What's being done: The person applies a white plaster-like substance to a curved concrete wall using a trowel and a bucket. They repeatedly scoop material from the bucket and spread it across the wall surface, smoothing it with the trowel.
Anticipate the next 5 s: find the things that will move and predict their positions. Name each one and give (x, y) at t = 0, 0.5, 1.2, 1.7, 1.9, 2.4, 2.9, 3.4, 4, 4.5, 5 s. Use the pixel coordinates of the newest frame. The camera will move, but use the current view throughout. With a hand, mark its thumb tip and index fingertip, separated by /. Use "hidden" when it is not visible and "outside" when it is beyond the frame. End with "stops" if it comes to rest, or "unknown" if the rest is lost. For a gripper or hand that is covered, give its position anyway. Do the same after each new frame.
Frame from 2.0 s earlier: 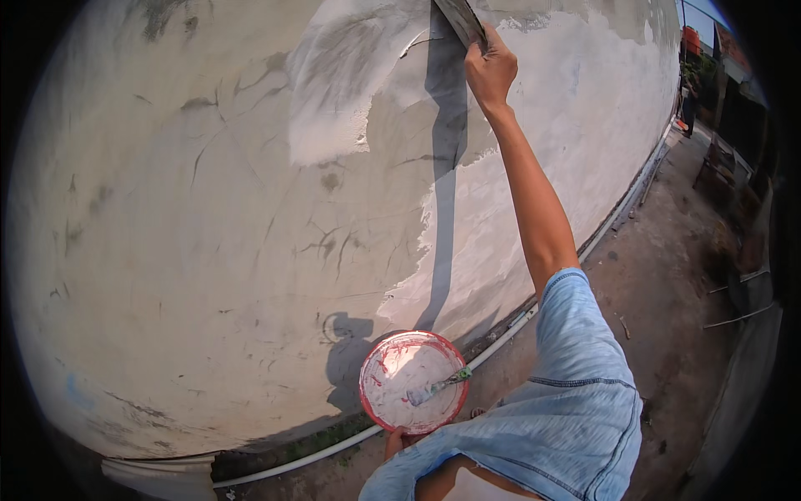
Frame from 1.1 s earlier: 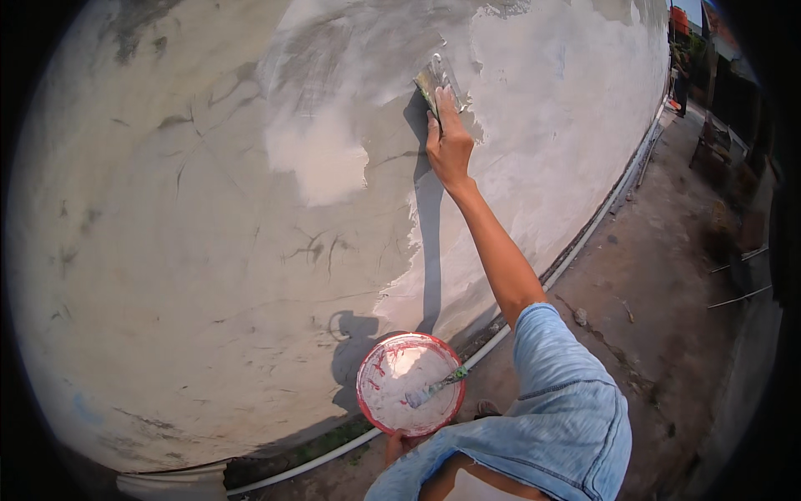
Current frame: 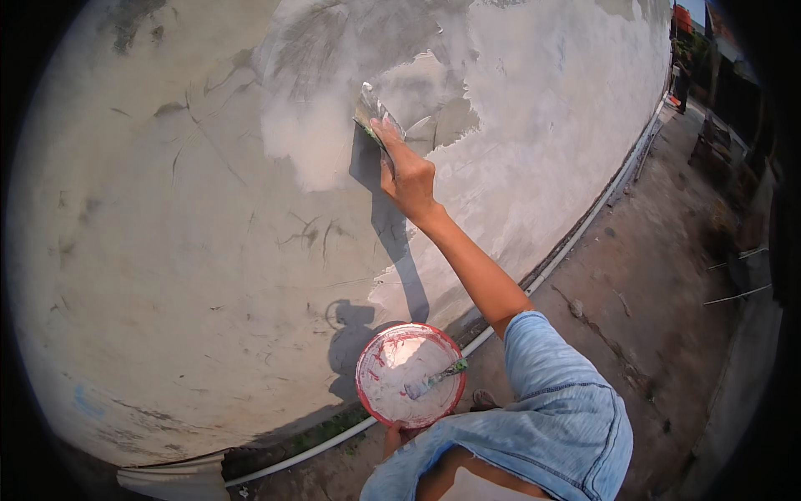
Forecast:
flat metal plastering trowel: (376, 118) (462, 62) (483, 100) (433, 149) (520, 87) (379, 206) (429, 151) (510, 139) (320, 272) (496, 157) (422, 192)
right hand: (385, 159)/(376, 121) (469, 89)/(470, 65) (488, 123)/(495, 99) (455, 184)/(450, 154) (519, 112)/(524, 87) (418, 226)/(395, 207) (425, 188)/(427, 153) (513, 156)/(522, 134) (361, 279)/(322, 278) (498, 172)/(507, 157) (429, 213)/(436, 192)

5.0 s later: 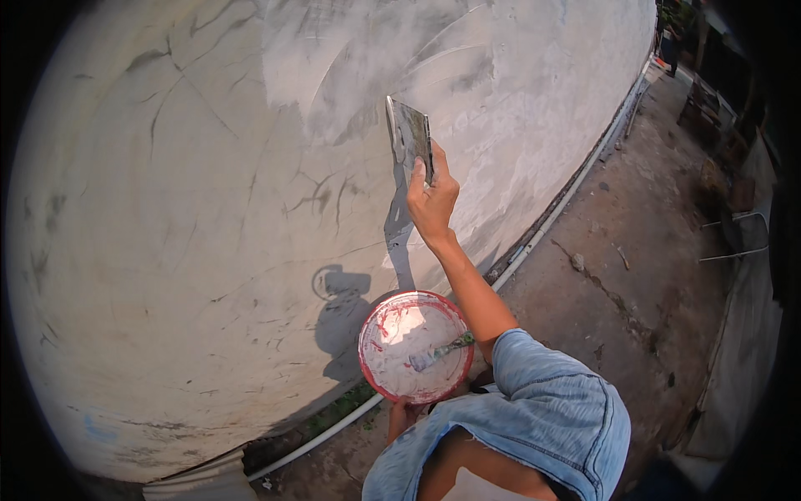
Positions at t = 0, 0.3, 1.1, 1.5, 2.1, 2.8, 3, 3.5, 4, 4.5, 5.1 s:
flat metal plastering trowel: (411, 138) (411, 115) (367, 167) (358, 188) (384, 243) (349, 284) (340, 296) (448, 245) (477, 214) (449, 105) (290, 202)
red plaster bucket: (416, 347) (416, 347) (435, 337) (417, 338) (413, 350) (393, 372) (390, 389) (372, 378) (396, 350) (393, 343) (387, 349)
left hand: (410, 397)/(414, 386) (410, 396)/(412, 384) (433, 380)/(434, 371) (444, 371)/(438, 365) (452, 367)/(448, 363) (435, 384)/(428, 381) (430, 413)/(426, 407) (369, 424)/(377, 417) (389, 394)/(398, 386) (372, 390)/(382, 382) (365, 392)/(376, 384)
right hand: (420, 161)/(426, 137) (403, 152)/(409, 113) (393, 176)/(400, 167) (370, 196)/(382, 189) (393, 249)/(391, 243) (356, 290)/(352, 279) (356, 305)/(360, 301) (451, 250)/(461, 231) (481, 217)/(480, 207) (451, 119)/(456, 100) (332, 215)/(309, 186)

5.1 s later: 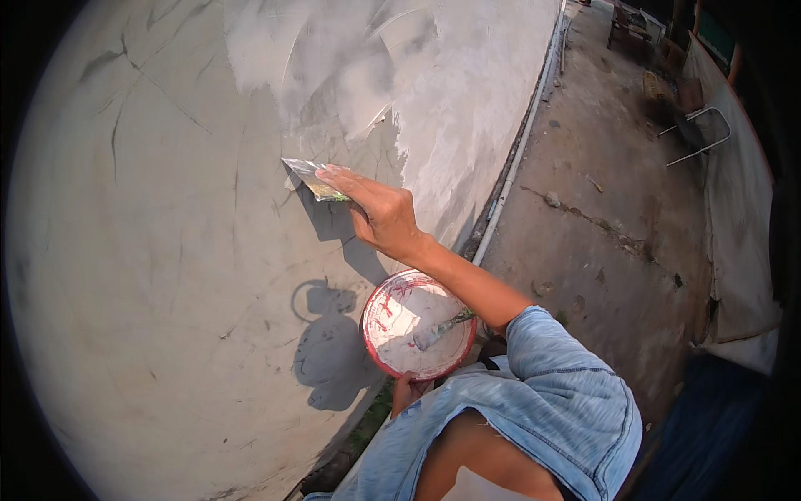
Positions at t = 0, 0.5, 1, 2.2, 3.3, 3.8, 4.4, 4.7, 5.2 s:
flat metal plastering trowel: (317, 180) (359, 138) (448, 89) outside (419, 26) (383, 72) (401, 116) (421, 79) (276, 197)
red plaster bucket: (419, 326) (426, 327) (430, 323) (437, 312) (437, 316) (432, 316) (438, 322) (439, 323) (431, 328)
left hand: (414, 374)/(420, 364) (421, 376)/(426, 366) (423, 371)/(428, 364) (435, 358)/(439, 352) (431, 364)/(435, 357) (427, 368)/(430, 357) (427, 370)/(430, 359) (428, 371)/(430, 359) (423, 375)/(427, 364)
right hand: (362, 184)/(338, 156) (365, 165)/(361, 134) (450, 95)/(445, 87) outside (422, 38)/(421, 25) (386, 112)/(381, 77) (404, 149)/(398, 127) (424, 89)/(426, 72) (322, 208)/(288, 188)

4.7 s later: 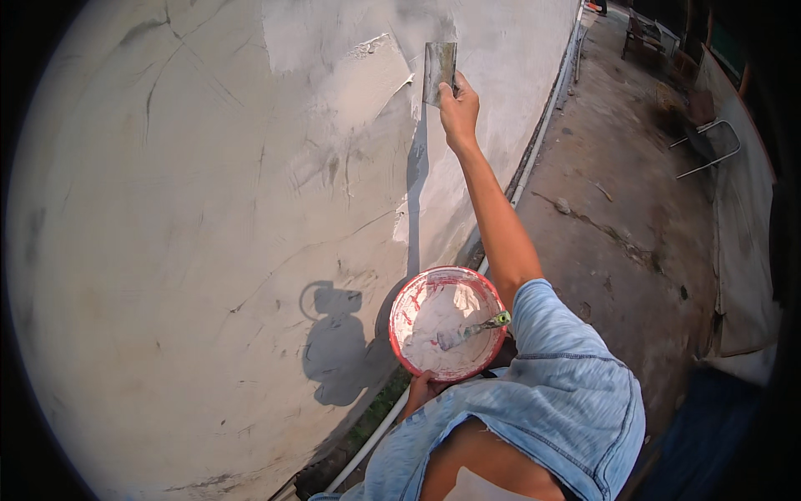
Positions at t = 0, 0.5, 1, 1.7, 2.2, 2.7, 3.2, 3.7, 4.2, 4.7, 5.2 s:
flat metal plastering trowel: (439, 74) (290, 180) (373, 65) (330, 205) (399, 102) (404, 175) (412, 211) (393, 162) (443, 164) (406, 163) (429, 134)
red plaster bucket: (447, 324) (438, 329) (445, 328) (444, 331) (450, 335) (439, 334) (435, 342) (431, 345) (440, 335) (435, 351) (435, 341)
left hand: (434, 373)/(436, 362) (429, 378)/(433, 366) (433, 377)/(435, 366) (431, 380)/(435, 368) (432, 381)/(435, 371) (428, 385)/(429, 372) (424, 391)/(427, 379) (423, 393)/(425, 381) (426, 381)/(428, 370) (426, 399)/(428, 388) (425, 390)/(426, 378)
right hand: (442, 84)/(444, 66) (336, 194)/(303, 169) (387, 96)/(378, 64) (352, 232)/(331, 207) (410, 135)/(404, 104) (409, 212)/(402, 182) (425, 219)/(417, 207) (391, 192)/(400, 161) (450, 174)/(454, 158) (406, 186)/(408, 156) (430, 156)/(432, 133)

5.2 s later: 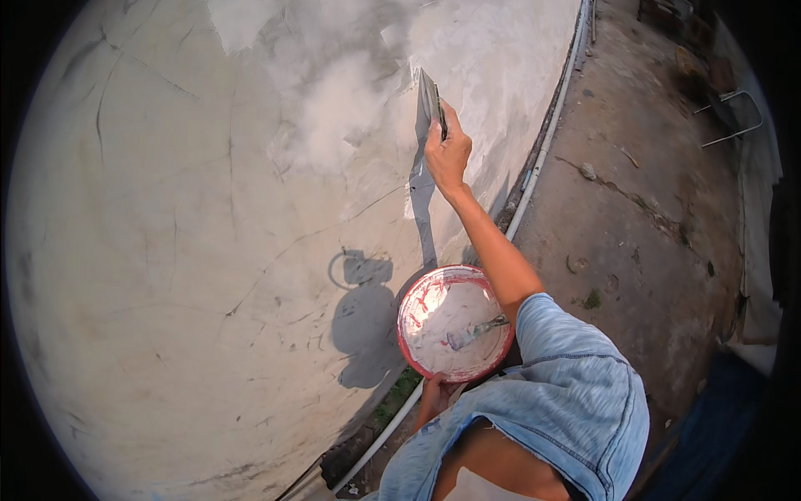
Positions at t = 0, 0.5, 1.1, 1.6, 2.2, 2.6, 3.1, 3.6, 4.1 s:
flat metal plastering trowel: (432, 101) (423, 87) (441, 60) (427, 99) (364, 221) (439, 74) (427, 163) (382, 233) (395, 190)
right hand: (435, 127)/(435, 101) (426, 121)/(422, 86) (454, 89)/(450, 58) (444, 131)/(430, 97) (403, 219)/(374, 200) (451, 101)/(445, 72) (425, 208)/(415, 172) (413, 246)/(397, 219) (407, 220)/(396, 189)

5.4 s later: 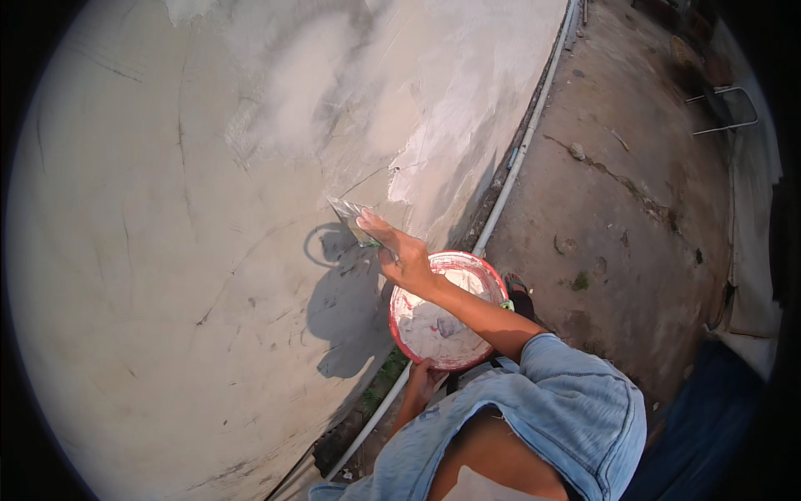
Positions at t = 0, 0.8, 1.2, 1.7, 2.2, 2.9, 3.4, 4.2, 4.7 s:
flat metal plastering trowel: (355, 219) (376, 182) (376, 169) (395, 192) (425, 169) (429, 174) (465, 82) (330, 231) outside
right hand: (388, 236)/(368, 206) (404, 205)/(386, 176) (393, 201)/(378, 168) (399, 222)/(395, 189) (426, 192)/(432, 165) (425, 196)/(432, 171) (466, 107)/(471, 85) (368, 240)/(333, 216) outside

